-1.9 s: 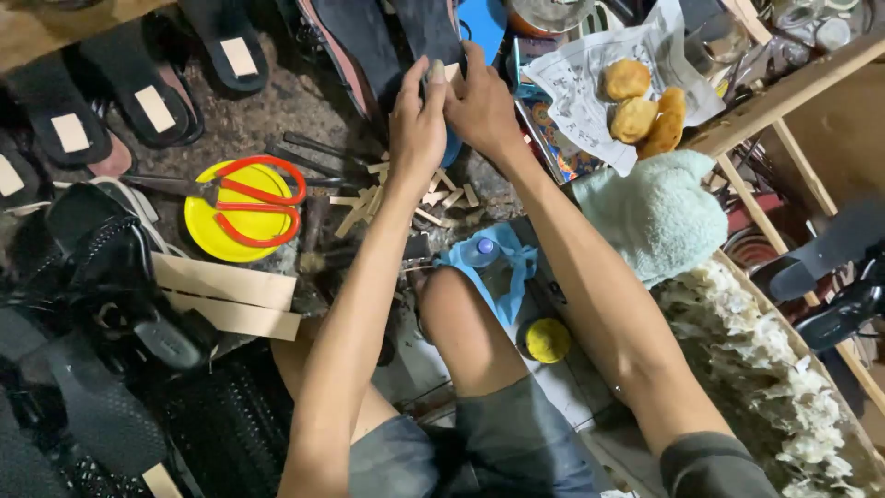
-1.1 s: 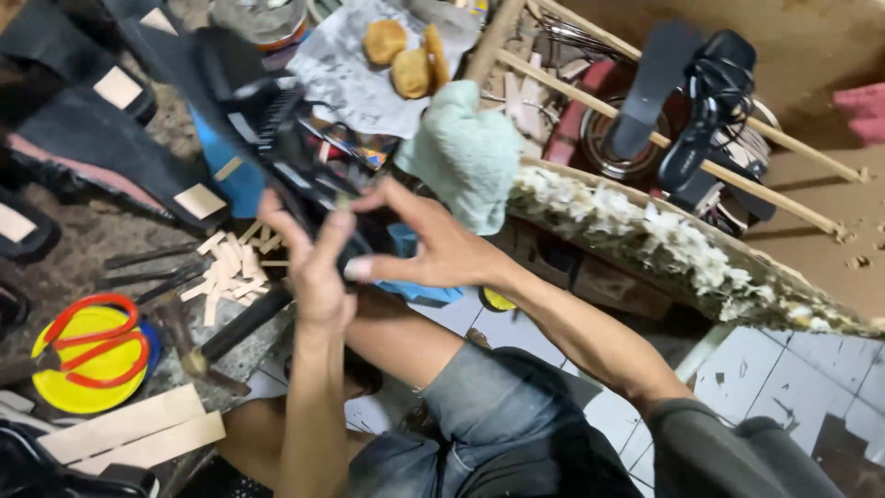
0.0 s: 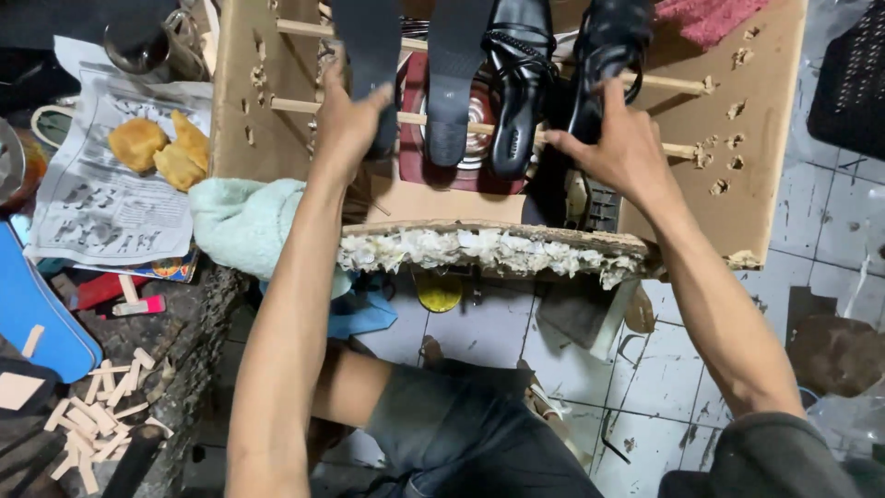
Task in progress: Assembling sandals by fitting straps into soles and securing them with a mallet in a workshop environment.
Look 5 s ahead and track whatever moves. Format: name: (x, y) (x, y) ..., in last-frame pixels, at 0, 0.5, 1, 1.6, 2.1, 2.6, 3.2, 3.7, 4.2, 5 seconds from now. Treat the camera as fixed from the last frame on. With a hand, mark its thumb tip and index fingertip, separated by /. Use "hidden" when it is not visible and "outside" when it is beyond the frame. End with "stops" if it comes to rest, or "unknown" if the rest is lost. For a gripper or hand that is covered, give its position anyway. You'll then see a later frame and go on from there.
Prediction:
black heeled outsole: (368, 58) (367, 55) (379, 75) stops
black strappy sandal upper: (608, 58) (599, 75) (614, 82) stops
black heeled outsole: (454, 72) (454, 72) (451, 63) (454, 56) (438, 77) (451, 95) stops
black strappy sandal upper with pink underside: (519, 80) (519, 80) (516, 73) (522, 70) (502, 73) (292, 440) (309, 495) outside outside outside
hammer with black handle: (131, 463) (131, 463) (131, 463) (131, 463) (131, 463) (131, 463) (125, 478) (197, 464) (345, 388) (312, 412)
left hand: (387, 86)/(336, 48) (392, 134)/(366, 94) (442, 163)/(455, 103) (436, 147)/(463, 116) (442, 150)/(443, 73) (263, 438)/(226, 477) outside/(259, 489) outside outside (296, 494)/(296, 489)
right hand: (548, 133)/(593, 98) (543, 151)/(589, 105) (505, 142)/(529, 114) (494, 193)/(495, 142) (529, 133)/(565, 79) (259, 401)/(230, 357) outside outside (282, 479)/(294, 448) outside

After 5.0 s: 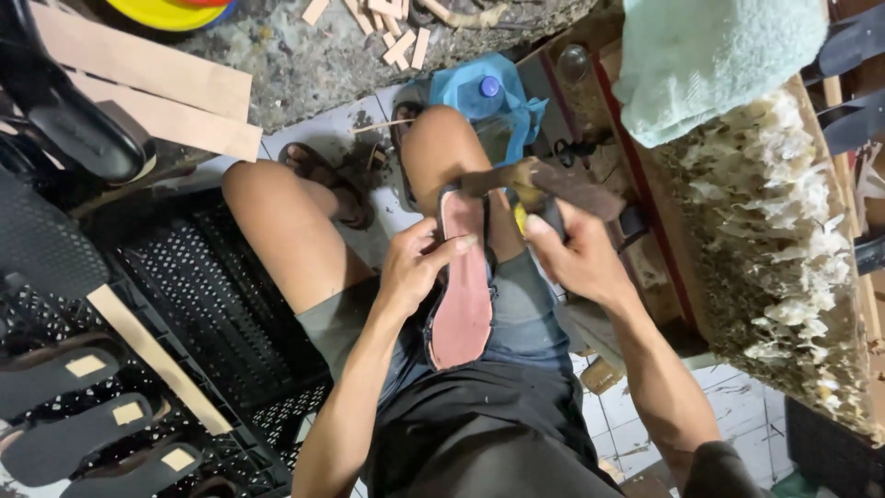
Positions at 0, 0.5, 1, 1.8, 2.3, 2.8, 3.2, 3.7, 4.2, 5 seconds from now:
black strappy sandal upper with pink underside: (462, 279) (465, 278) (460, 276) (358, 224) (375, 234) (374, 238) (376, 233) (371, 225) (379, 256) (389, 243)
hammer with black handle: (542, 201) (546, 220) (583, 242) (539, 211) (514, 200) (515, 227) (539, 247) (519, 274) (353, 154) (301, 97)
left hand: (466, 241)/(456, 236) (467, 238)/(458, 233) (454, 239)/(443, 236) (332, 242)/(315, 237) (346, 259)/(328, 257) (349, 269)/(331, 268) (345, 262)/(327, 263) (343, 243)/(317, 246) (366, 252)/(340, 237) (328, 260)/(315, 238)
right hand: (529, 220)/(544, 264) (531, 253)/(533, 268) (531, 252)/(527, 261) (527, 239)/(519, 284) (508, 222)/(512, 239) (506, 245)/(501, 287) (523, 258)/(510, 289) (498, 292)/(499, 309) (355, 181)/(363, 146) (317, 26)/(328, 44)

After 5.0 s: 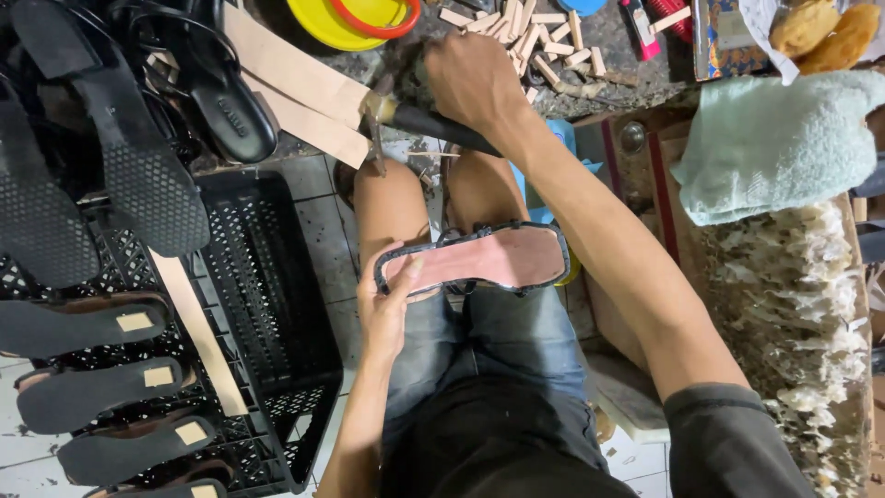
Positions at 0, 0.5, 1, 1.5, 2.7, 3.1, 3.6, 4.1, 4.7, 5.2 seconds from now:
black strappy sandal upper with pink underside: (473, 261) (471, 242) (468, 247) (472, 244) (475, 235) (476, 232) (482, 249) (482, 246) (480, 249) (458, 256)
small beige strip: hidden (468, 146) (448, 257) (450, 268) (452, 255) (455, 255) (457, 267) stops
small beige strip: hidden hidden hidden hidden hidden hidden hidden hidden (502, 131) (463, 253)
left hand: (418, 266)/(405, 244) (425, 261)/(404, 244) (442, 281)/(425, 241) (431, 279)/(419, 234) (431, 254)/(422, 226) (449, 260)/(421, 230) (442, 270)/(424, 245) (438, 267)/(422, 240) (441, 269)/(423, 241) (448, 276)/(423, 239)
right hand: (448, 65)/(455, 81) (495, 149)/(489, 150) (461, 253)/(458, 248) (464, 263)/(465, 257) (465, 254)/(475, 245) (468, 251)/(479, 241) (547, 120)/(541, 117) (501, 66)/(500, 46) (521, 131)/(515, 126) (475, 252)/(473, 241)

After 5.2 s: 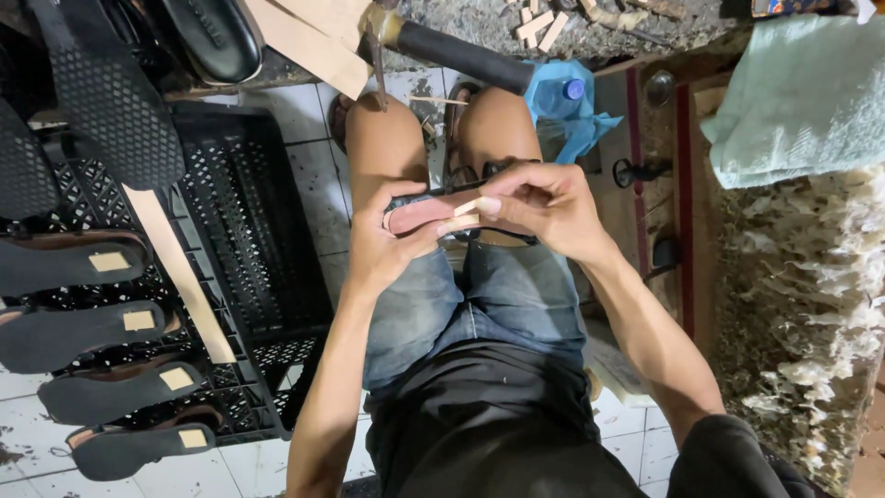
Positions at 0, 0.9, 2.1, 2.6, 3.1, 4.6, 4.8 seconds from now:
black heeled outsole: hidden hidden outside outside outside (541, 340) (522, 334)
black strappy sandal upper with pink underside: (463, 210) (483, 205) (479, 254) (646, 299) (833, 338) (548, 255) (509, 269)
small beige strip: (460, 223) (460, 231) (478, 260) (641, 293) (844, 318) hidden hidden
small beige strip: (470, 206) (462, 210) (488, 241) (662, 291) (860, 326) hidden hidden
left hand: (450, 232)/(424, 190) (446, 210)/(433, 195) (474, 238)/(462, 225) (638, 249)/(633, 241) outside (556, 286)/(556, 223) (518, 266)/(515, 218)
right hand: (483, 206)/(482, 193) (476, 216)/(490, 206) (499, 256)/(503, 247) (694, 279)/(707, 255) outside (564, 329)/(571, 276) (547, 333)/(555, 277)

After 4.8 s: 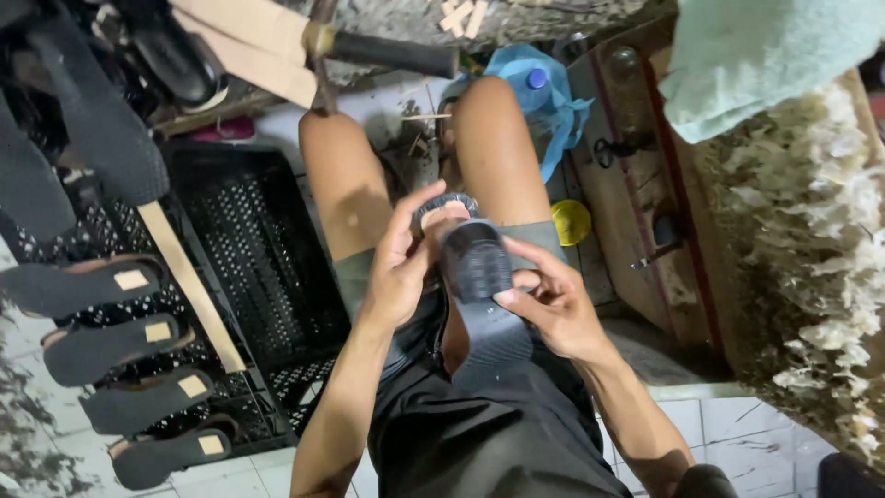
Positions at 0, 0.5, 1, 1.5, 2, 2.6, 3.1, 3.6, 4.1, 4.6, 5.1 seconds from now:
black heeled outsole: (487, 304) (547, 384) (461, 325) (456, 325) (458, 321) (456, 320) (454, 322) (442, 328) (428, 337) (492, 268) (498, 290)
black strappy sandal upper with pink underside: (442, 228) (382, 258) (402, 289) (411, 299) (412, 300) (411, 299) (404, 299) (389, 304) (427, 263) (460, 229) (463, 256)
left hand: (450, 224)/(442, 180) (343, 190)/(324, 170) (376, 236)/(404, 204) (385, 253)/(412, 221) (398, 256)/(421, 218) (417, 274)/(420, 210) (437, 290)/(407, 221) (436, 312)/(409, 236) (409, 305)/(397, 261) (412, 323)/(392, 272) (449, 322)/(446, 290)
right hand: (503, 297)/(505, 241) (538, 355)/(534, 295) (461, 295)/(463, 240) (468, 301)/(470, 244) (470, 304)/(472, 246) (469, 304)/(473, 244) (470, 308)/(474, 248) (455, 317)/(455, 267) (433, 333)/(428, 273) (540, 273)/(503, 196) (494, 331)/(487, 299)

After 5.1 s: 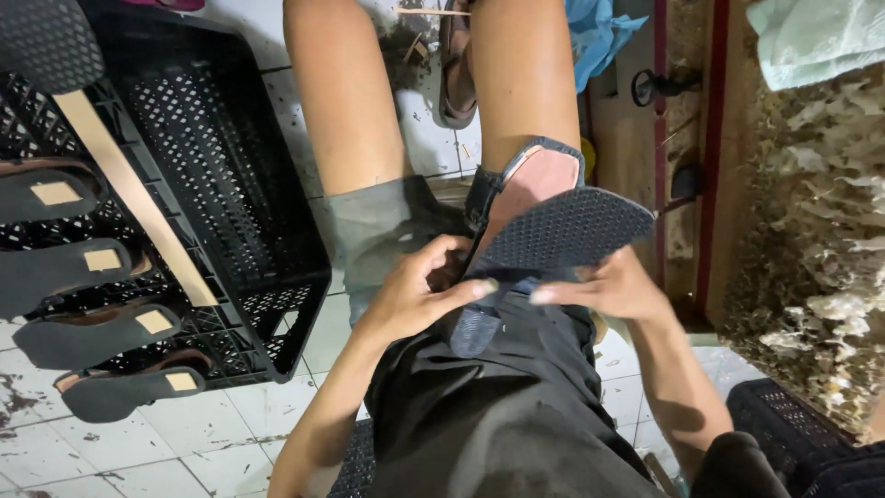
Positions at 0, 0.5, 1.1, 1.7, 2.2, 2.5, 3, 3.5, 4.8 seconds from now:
black heeled outsole: (539, 249) (534, 253) (533, 256) (538, 248) (537, 258) (536, 266) (536, 268) (533, 272) (516, 297)
black strappy sandal upper with pink underside: (509, 208) (514, 209) (516, 209) (518, 206) (523, 209) (526, 216) (530, 223) (532, 222) (515, 238)
left hand: (491, 287)/(482, 245) (494, 289)/(486, 255) (504, 293)/(491, 269) (507, 282)/(483, 285) (508, 273)/(482, 287) (508, 273)/(480, 225) (524, 287)/(509, 269) (519, 283)/(495, 281) (493, 297)/(479, 271)
right hand: (536, 297)/(533, 261) (509, 250)/(527, 249) (519, 254)/(529, 245) (534, 232)/(552, 222) (545, 237)/(560, 219) (548, 250)/(561, 232) (559, 254)/(575, 234) (555, 252)/(571, 236) (562, 258)/(581, 244)

